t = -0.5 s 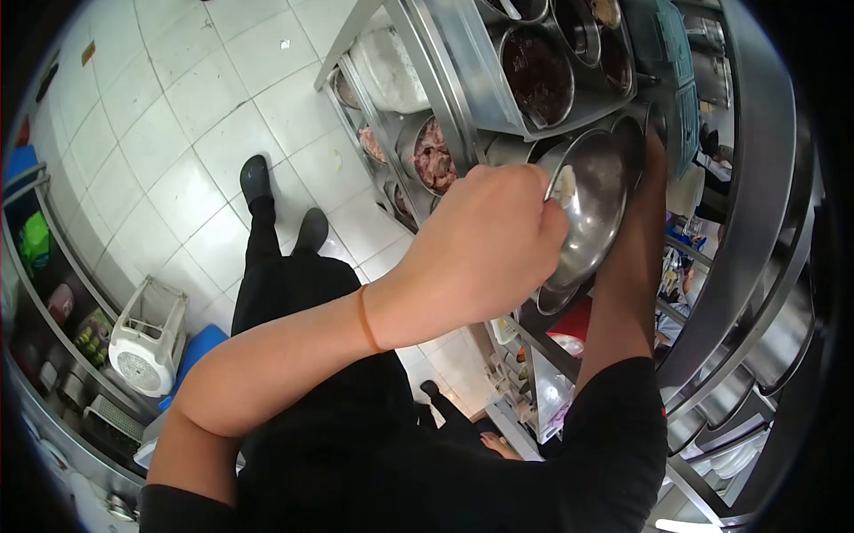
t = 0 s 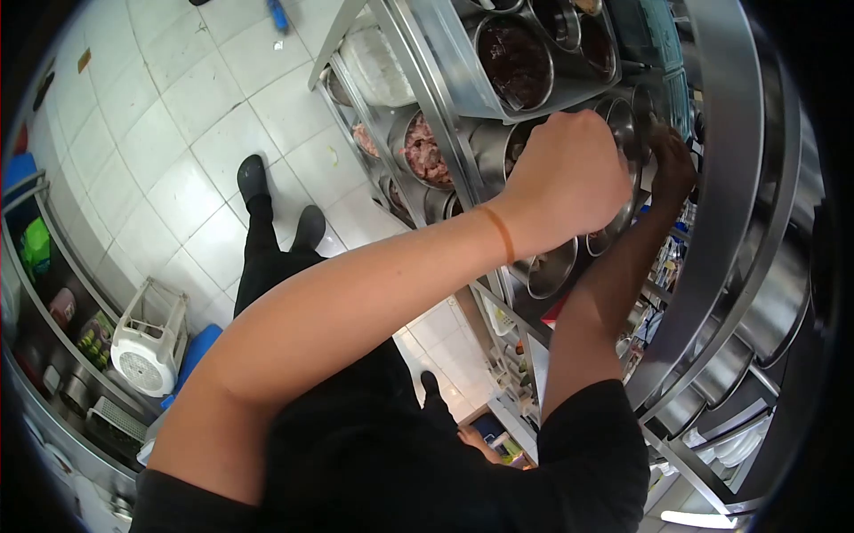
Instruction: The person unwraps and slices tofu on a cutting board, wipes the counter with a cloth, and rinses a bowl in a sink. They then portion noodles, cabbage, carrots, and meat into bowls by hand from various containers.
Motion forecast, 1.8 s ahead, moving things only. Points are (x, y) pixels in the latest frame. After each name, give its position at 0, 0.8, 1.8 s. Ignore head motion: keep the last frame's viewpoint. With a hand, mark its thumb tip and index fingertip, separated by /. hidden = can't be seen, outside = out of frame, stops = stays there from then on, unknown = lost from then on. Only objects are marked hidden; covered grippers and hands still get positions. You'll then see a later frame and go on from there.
small steel bowl with white food strips: (612, 176) (583, 226) (530, 264)
left hand: (613, 159)/(587, 172) (547, 217)/(508, 238) (518, 242)/(504, 251)
right hand: (656, 141)/(660, 127) (591, 205)/(598, 196) (556, 300)/(585, 283)

